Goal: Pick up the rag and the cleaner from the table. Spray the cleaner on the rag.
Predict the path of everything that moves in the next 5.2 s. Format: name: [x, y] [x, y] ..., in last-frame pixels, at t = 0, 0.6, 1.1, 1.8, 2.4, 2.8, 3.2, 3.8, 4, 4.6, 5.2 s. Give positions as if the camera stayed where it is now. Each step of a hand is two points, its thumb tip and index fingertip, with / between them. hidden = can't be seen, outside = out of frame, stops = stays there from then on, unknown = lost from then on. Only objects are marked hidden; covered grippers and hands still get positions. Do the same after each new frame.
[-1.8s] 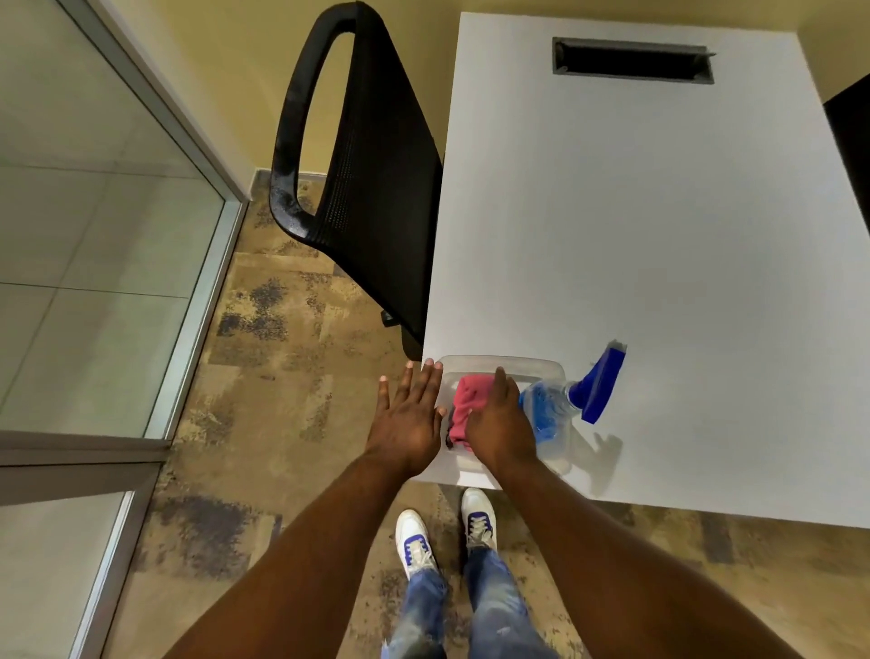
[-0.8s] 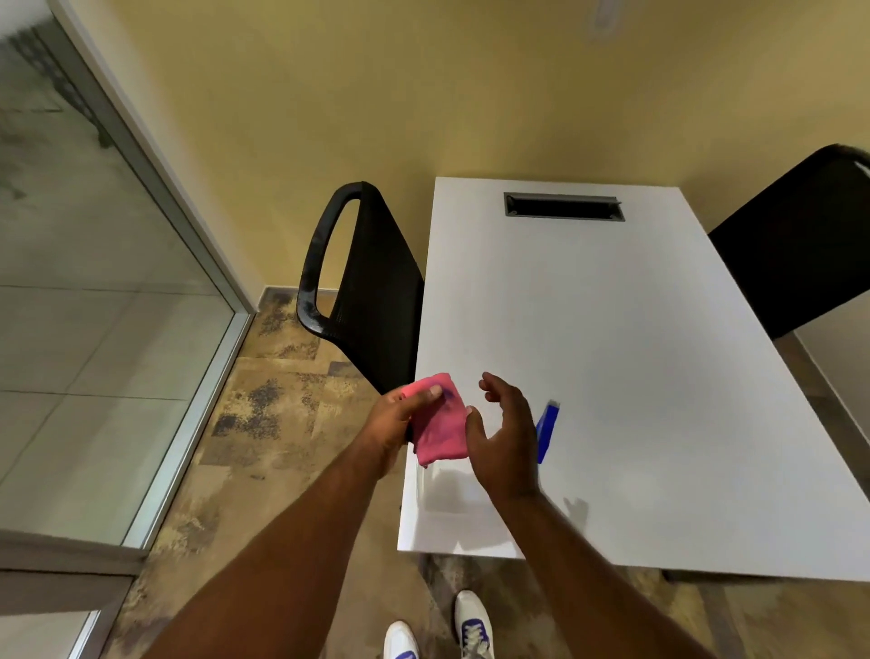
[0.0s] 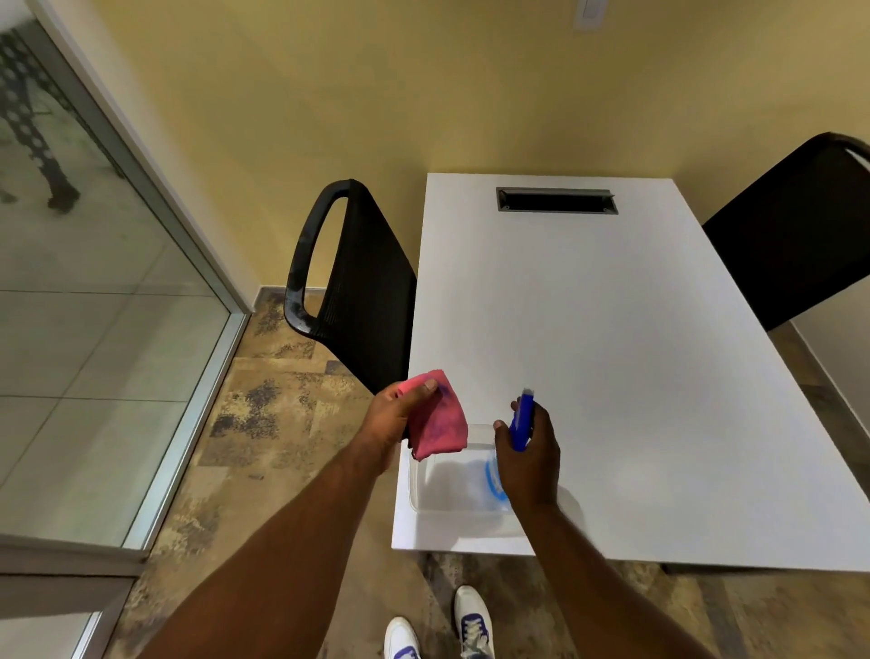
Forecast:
pink and grey rag: [436, 416] [360, 296] [171, 56] [144, 15] outside [128, 31] [161, 87] [220, 141] [275, 207] [392, 315] [414, 361]
blue spray cleaner bottle: [507, 458] [427, 370] [292, 248] [254, 199] [257, 321] [219, 295] [217, 281] [312, 348] [357, 370] [472, 440] [490, 464]
left hand: [433, 382]/[431, 384] [338, 245]/[348, 256] outside/[204, 34] outside outside outside outside/[151, 31] [108, 43]/[203, 101] [194, 131]/[260, 172] [354, 260]/[384, 285] [382, 313]/[398, 333]
right hand: [495, 426]/[519, 402] [393, 302]/[405, 296] [173, 42]/[211, 85] outside/[203, 1] [142, 118]/[189, 159] [110, 83]/[160, 125] [124, 47]/[181, 113] [276, 218]/[303, 227] [324, 253]/[349, 252] [463, 366]/[483, 366] [475, 442]/[513, 414]

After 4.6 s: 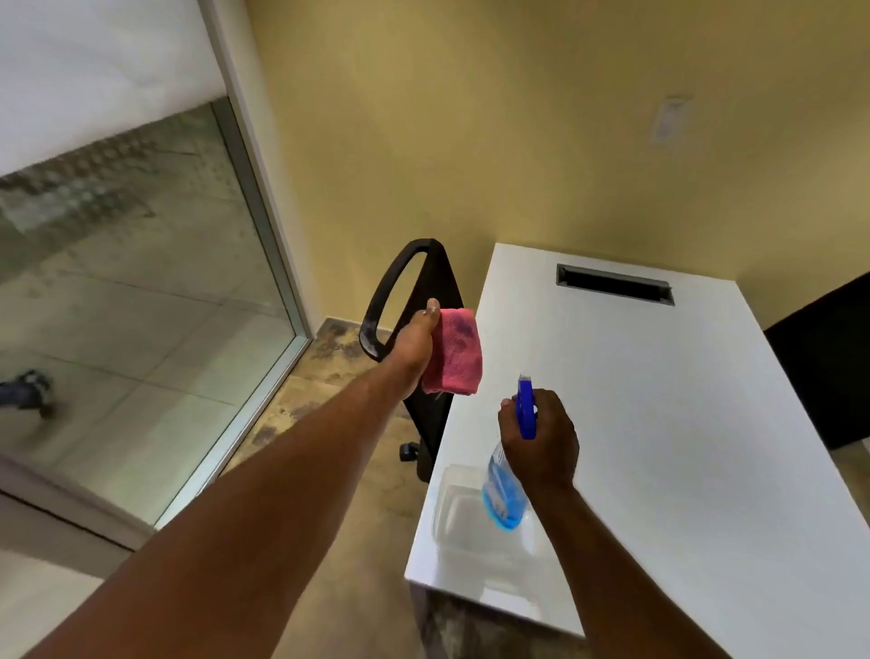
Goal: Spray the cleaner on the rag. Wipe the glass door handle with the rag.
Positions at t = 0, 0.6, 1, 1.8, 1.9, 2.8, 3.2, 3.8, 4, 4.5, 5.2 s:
pink and grey rag: [454, 352] [463, 398] [465, 376] [397, 272] [364, 259] outside outside outside outside outside outside
blue spray cleaner bottle: [506, 470] [517, 506] [519, 510] [519, 510] hidden hidden hidden hidden hidden hidden hidden
left hand: [434, 302]/[452, 326] [444, 350]/[454, 371] [444, 328]/[456, 347] [356, 222]/[388, 249] [322, 202]/[370, 229] outside outside outside outside outside outside
right hand: [507, 406]/[525, 411] [505, 485]/[545, 467] [510, 445]/[553, 414] [394, 280]/[412, 254] [363, 261]/[376, 236] outside outside outside outside outside outside

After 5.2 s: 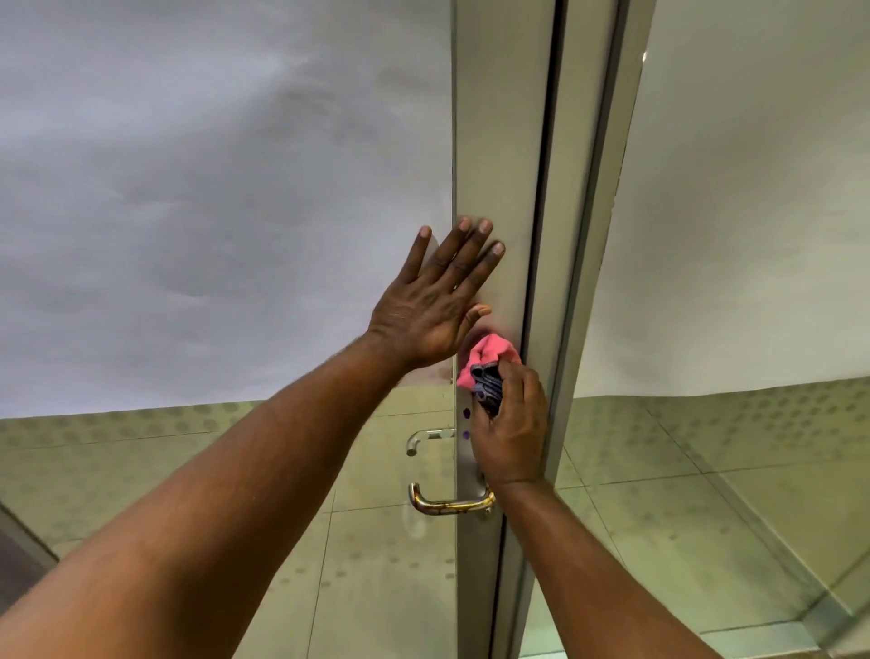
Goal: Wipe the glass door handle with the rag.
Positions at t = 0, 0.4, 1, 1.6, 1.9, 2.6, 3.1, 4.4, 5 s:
pink and grey rag: [487, 368] [473, 397] [466, 464] [495, 373] [479, 429] [466, 471] [486, 490] [496, 519] [568, 441]
left hand: [487, 301]/[490, 237] [486, 298]/[491, 236] [487, 300]/[490, 238] [485, 298]/[491, 237] [487, 298]/[492, 236] [486, 297]/[490, 236] [486, 297]/[490, 236] [486, 297]/[493, 237] [582, 484]/[547, 421]
right hand: [473, 401]/[499, 360] [484, 424]/[478, 387] [463, 493]/[461, 455] [495, 404]/[506, 371] [491, 463]/[489, 417] [476, 497]/[463, 458] [482, 520]/[489, 472] [496, 525]/[501, 509] [570, 448]/[571, 424]

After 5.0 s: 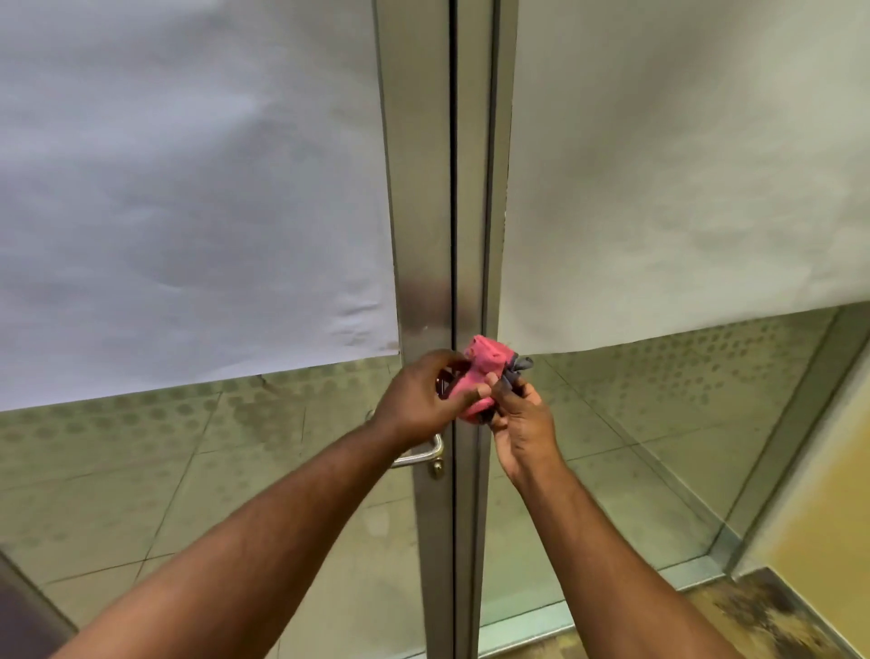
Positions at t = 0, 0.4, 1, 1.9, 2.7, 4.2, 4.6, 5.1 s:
pink and grey rag: [485, 375] [478, 373] [450, 396] [463, 403] [410, 443] [416, 403] [434, 431] [424, 460]
left hand: [492, 395]/[470, 363] [459, 376]/[461, 364] [442, 351]/[434, 350] [416, 297]/[414, 247] stops
right hand: [487, 379]/[491, 368] [487, 387]/[493, 369] [424, 421]/[466, 354] [460, 435]/[477, 394] [387, 487]/[383, 444] [416, 413]/[413, 396] [434, 456]/[436, 419] [433, 454]/[440, 424]

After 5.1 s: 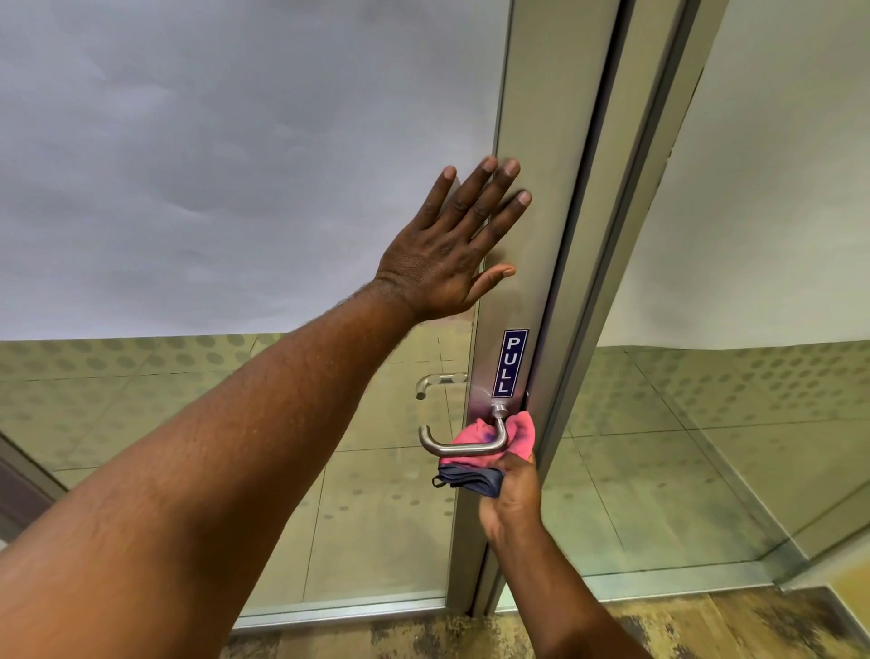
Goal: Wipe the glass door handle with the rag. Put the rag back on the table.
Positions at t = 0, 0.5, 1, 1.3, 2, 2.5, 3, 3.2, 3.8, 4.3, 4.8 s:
pink and grey rag: [484, 454] [426, 460] [441, 465] [480, 468] [464, 427] [456, 437] [519, 467] [550, 478] [692, 569] outside hidden
left hand: [510, 257]/[514, 181] [510, 257]/[515, 183] [510, 257]/[515, 182] [512, 261]/[515, 182] [511, 263]/[514, 183] [512, 263]/[514, 184] [523, 275]/[522, 183] [563, 302]/[547, 248] [694, 525]/[689, 499] outside unknown
right hand: [495, 448]/[509, 415] [428, 464]/[423, 438] [459, 471]/[440, 445] [499, 463]/[485, 436] [439, 475]/[440, 416] [452, 503]/[425, 449] [542, 479]/[537, 427] [581, 495]/[567, 443] [804, 585]/[737, 528] outside unknown

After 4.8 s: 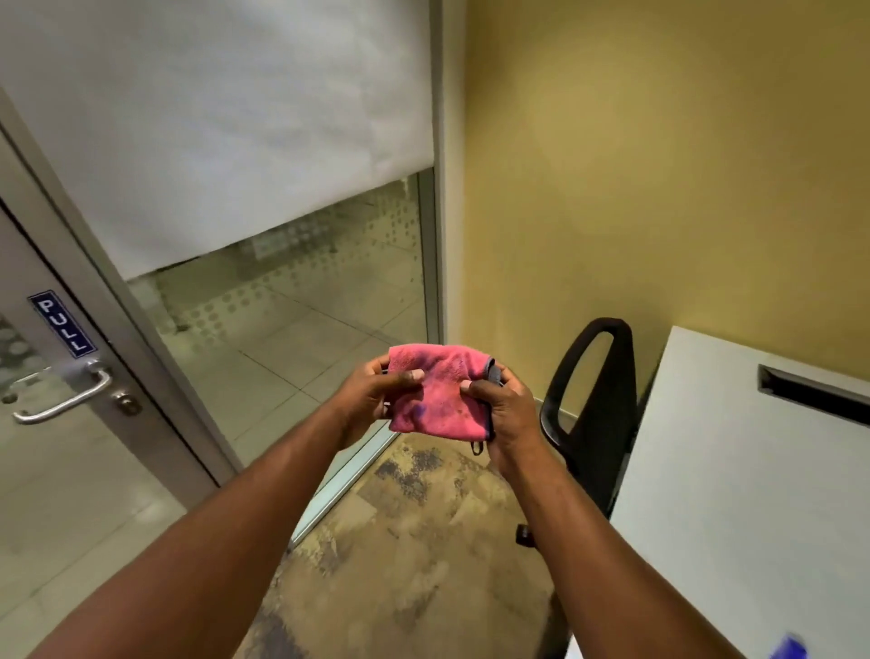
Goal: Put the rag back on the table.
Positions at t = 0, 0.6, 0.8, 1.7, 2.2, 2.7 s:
pink and grey rag: [439, 393] [597, 505] [617, 555] outside outside [626, 657]
left hand: [418, 386]/[420, 370] [565, 503]/[566, 494] [593, 565]/[587, 558] outside/[612, 655] outside/[631, 653] [616, 626]/[611, 573]
right hand: [461, 393]/[465, 370] [624, 492]/[627, 478] [643, 537]/[652, 517] [631, 616]/[649, 617] [621, 656]/[630, 651] [620, 653]/[648, 605]

